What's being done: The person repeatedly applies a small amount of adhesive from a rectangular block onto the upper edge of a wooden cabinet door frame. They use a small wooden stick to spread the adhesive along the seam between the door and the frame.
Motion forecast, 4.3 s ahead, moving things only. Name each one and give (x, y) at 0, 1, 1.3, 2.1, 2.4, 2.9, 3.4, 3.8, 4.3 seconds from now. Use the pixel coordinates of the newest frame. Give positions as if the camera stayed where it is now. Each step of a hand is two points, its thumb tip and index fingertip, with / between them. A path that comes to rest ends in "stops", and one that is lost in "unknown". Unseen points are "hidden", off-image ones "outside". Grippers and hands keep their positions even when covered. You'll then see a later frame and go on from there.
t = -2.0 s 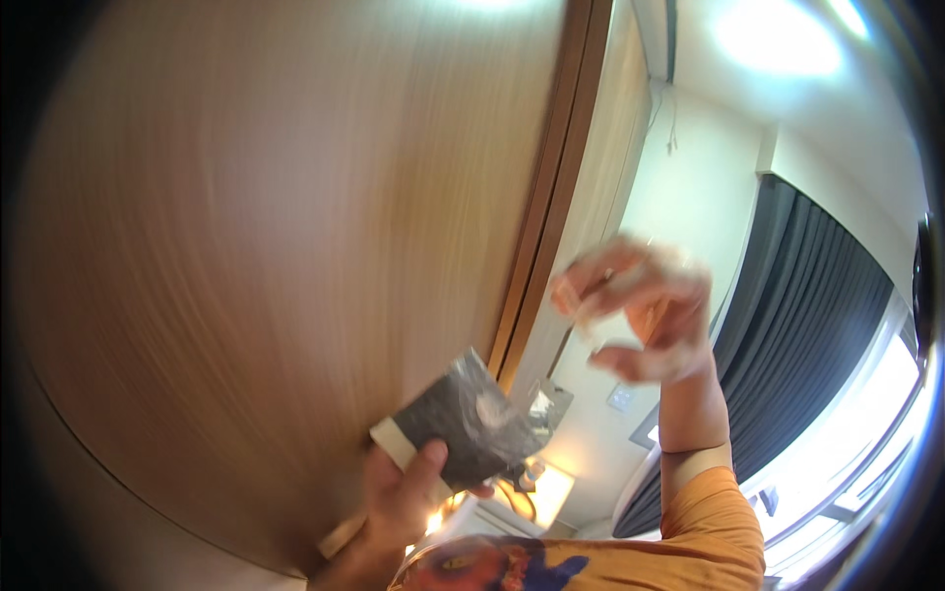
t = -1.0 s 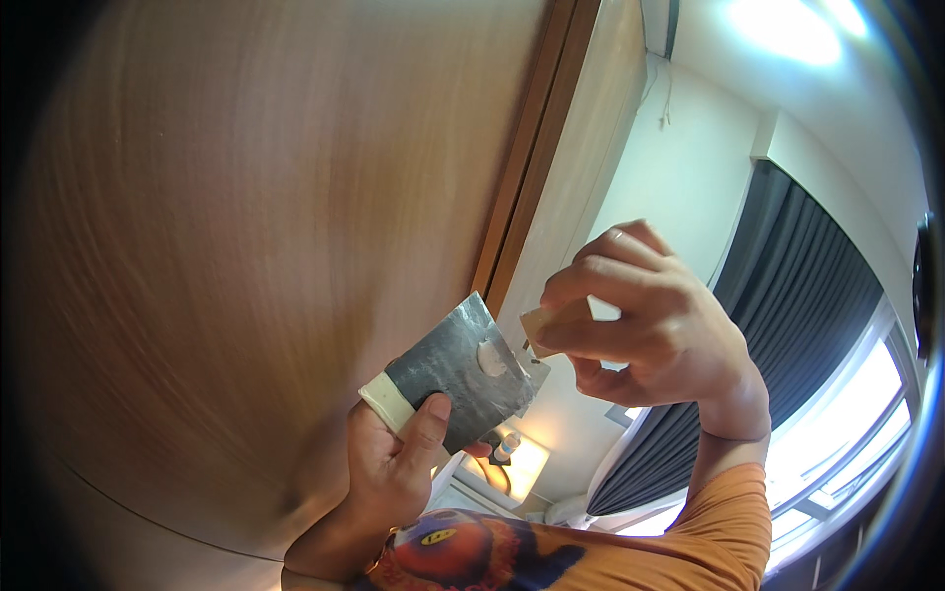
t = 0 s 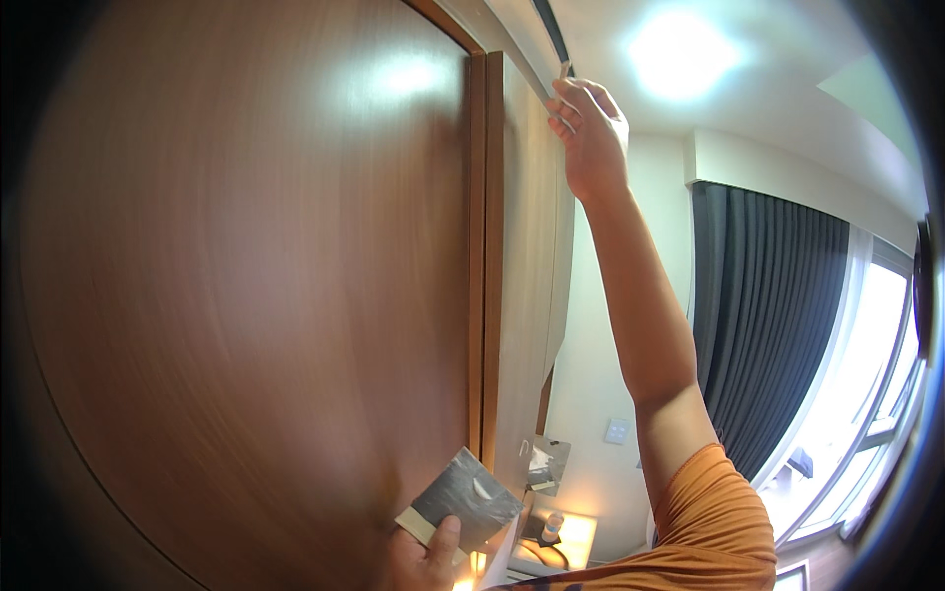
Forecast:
wide metal scraper with cream grip: (459, 505) (463, 506) (464, 507) (462, 510) (464, 510) (463, 511) (461, 514) (474, 484) (507, 470)
small beige spreader: (565, 72) (519, 37) (517, 34) (544, 63) (536, 59) (527, 45) (536, 30) (532, 442) (575, 405)
left hand: (452, 513)/(465, 500) (456, 517)/(468, 499) (456, 515)/(469, 497) (455, 522)/(471, 507) (446, 520)/(466, 508) (463, 526)/(476, 507) (456, 528)/(467, 507) (447, 503)/(451, 471) (491, 485)/(497, 457)
right hand: (561, 86)/(563, 86) (520, 21)/(534, 29) (517, 16)/(531, 27) (545, 65)/(547, 67) (537, 65)/(543, 65) (531, 40)/(531, 43) (539, 39)/(536, 38) (553, 437)/(540, 436) (585, 423)/(567, 416)

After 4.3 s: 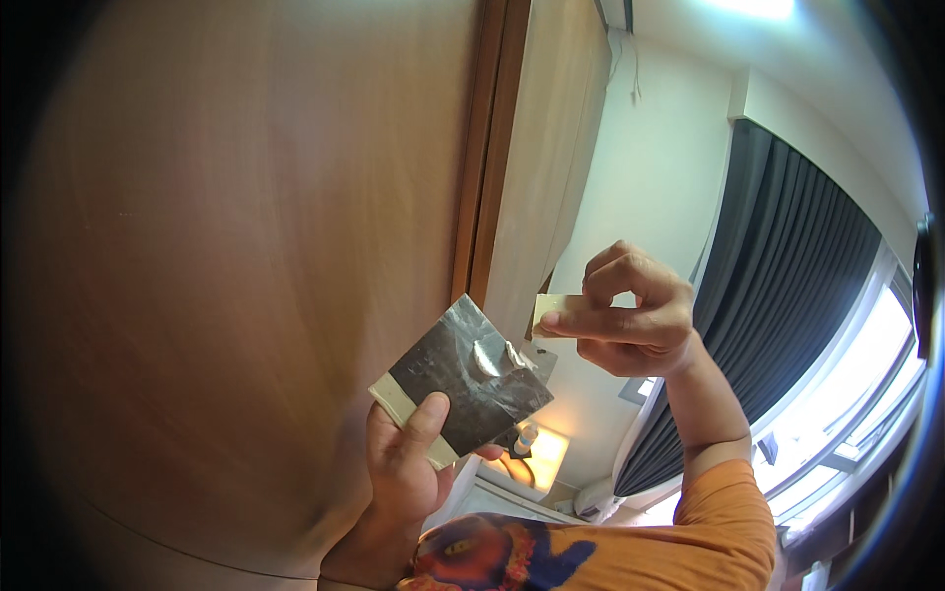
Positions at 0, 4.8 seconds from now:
wide metal scraper with cream grip: (461, 381) (359, 424)
small beige spreader: (557, 315) outside
left hand: (436, 397)/(453, 362) (350, 433)/(363, 409)
right hand: (567, 340)/(543, 328) outside

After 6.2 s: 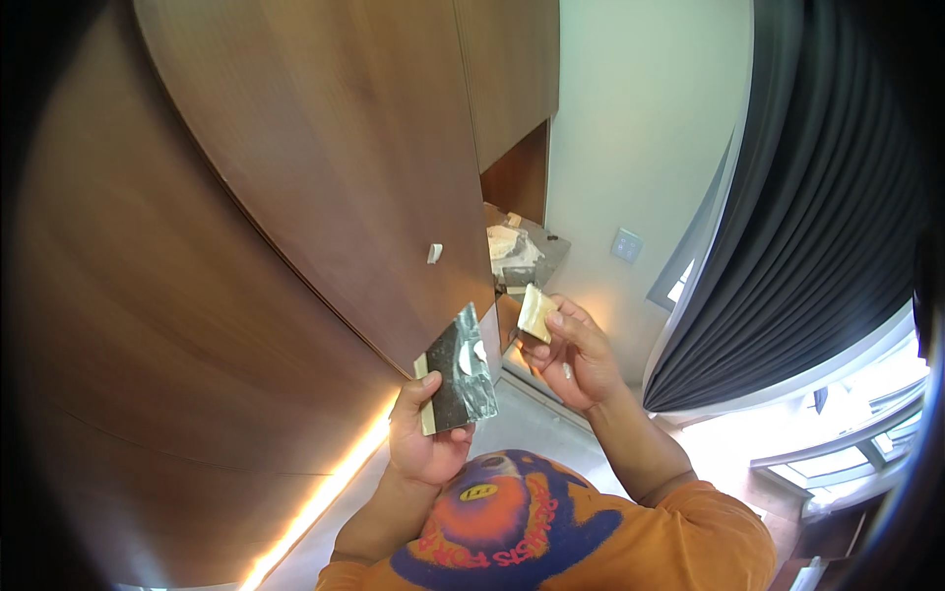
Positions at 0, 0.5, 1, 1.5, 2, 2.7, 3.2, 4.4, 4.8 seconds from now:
wide metal scraper with cream grip: (456, 371) (458, 401) (453, 374) (406, 359) (394, 361) (431, 222) (454, 230) (415, 265) (422, 263)
small beige spreader: (536, 313) (529, 400) (504, 365) (496, 328) (501, 291) (498, 211) (476, 210) (432, 220) (426, 224)
left hand: (429, 373)/(452, 354) (437, 393)/(462, 385) (427, 378)/(446, 356) (379, 355)/(399, 335) (372, 348)/(400, 342) (435, 228)/(421, 214) (442, 255)/(461, 213) (402, 275)/(406, 254) (407, 274)/(408, 253)
right hand: (551, 313)/(536, 311) (540, 378)/(527, 382) (503, 384)/(509, 358) (504, 334)/(501, 331) (517, 289)/(505, 278) (502, 210)/(496, 205) (477, 208)/(466, 210) (453, 234)/(434, 211) (449, 238)/(430, 218)

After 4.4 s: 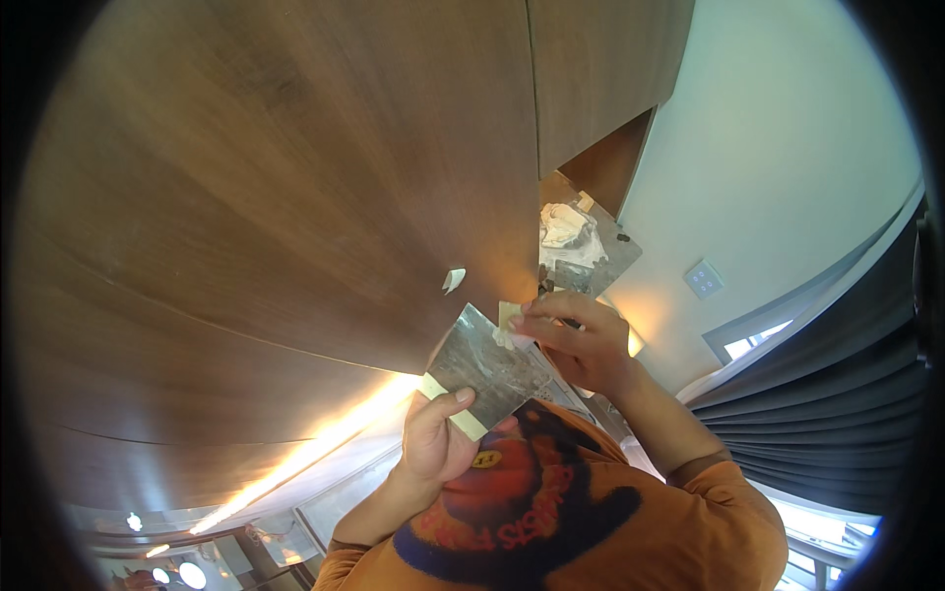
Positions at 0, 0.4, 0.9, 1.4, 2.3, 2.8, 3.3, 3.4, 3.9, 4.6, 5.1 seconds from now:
wide metal scraper with cream grip: (481, 371) (491, 366) (481, 365) (503, 378) (493, 378) (495, 378) (495, 386) (495, 388) (490, 396) (493, 390) (494, 389)
small beige spreader: (512, 322) (508, 309) (551, 300) (552, 348) (580, 236) (575, 231) (583, 211) stops
left hand: (462, 391)/(476, 345) (469, 386)/(480, 341) (448, 356)/(473, 339) (479, 362)/(510, 346) (473, 363)/(488, 354) (471, 364)/(488, 354) (471, 370)/(489, 362) (471, 373)/(488, 364) (467, 385)/(482, 374) (468, 378)/(486, 369) (469, 375)/(487, 367)
right hand: (536, 334)/(514, 324) (533, 326)/(513, 312) (557, 294)/(549, 298) (542, 338)/(544, 347) (581, 240)/(574, 235) (584, 236)/(572, 231) (588, 222)/(580, 215) (587, 221)/(579, 214) (586, 223)/(575, 221) stops

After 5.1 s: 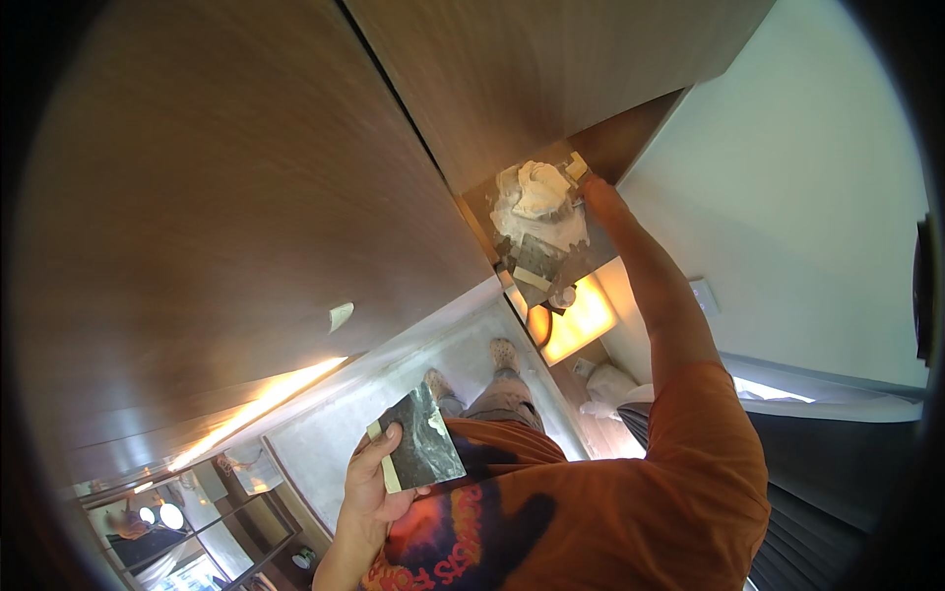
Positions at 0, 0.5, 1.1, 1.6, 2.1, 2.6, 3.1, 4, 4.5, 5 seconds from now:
wide metal scraper with cream grip: (415, 440) (454, 379) (425, 440) (247, 472) (247, 492) (213, 470) (242, 488) (159, 461) stops
small beige spreader: (580, 180) (572, 252) (503, 394) (303, 452) (245, 527) (236, 522) (250, 528) (258, 501) (267, 457) (290, 459)
left hand: (387, 425)/(412, 409) (421, 364)/(447, 340) (380, 426)/(436, 377) (222, 454)/(246, 436) (229, 470)/(246, 481) (200, 451)/(214, 462) (228, 468)/(245, 488) (143, 449)/(145, 432) (140, 456)/(149, 440) (139, 456)/(150, 440)
right hand: (586, 195)/(576, 193) (576, 277)/(565, 250) (519, 406)/(496, 411) (318, 463)/(296, 459) (257, 519)/(231, 531) (246, 524)/(231, 524) (255, 542)/(250, 521) (273, 530)/(254, 492) (275, 488)/(270, 449) (290, 480)/(290, 437)

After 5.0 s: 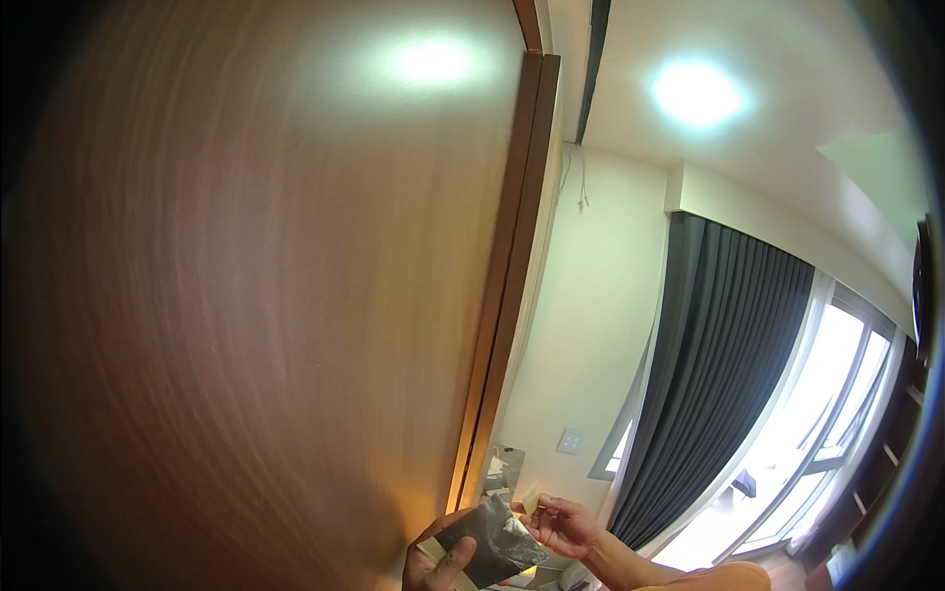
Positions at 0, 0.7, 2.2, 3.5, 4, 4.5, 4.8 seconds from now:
wide metal scraper with cream grip: (481, 544) (483, 542) (512, 558) (481, 555) stops
small beige spreader: (530, 501) hidden (555, 527) (565, 43) (557, 39) stops
left hand: (474, 533)/(476, 509) (476, 531)/(479, 511) (516, 549)/(512, 523) (485, 547)/(492, 525) (486, 552)/(488, 522) stops
right hand: (543, 497)/(518, 497) (544, 504)/(532, 504) (591, 527)/(569, 531) (565, 41)/(576, 49) (567, 28)/(574, 34) (567, 23)/(571, 24) (568, 22)/(567, 24)

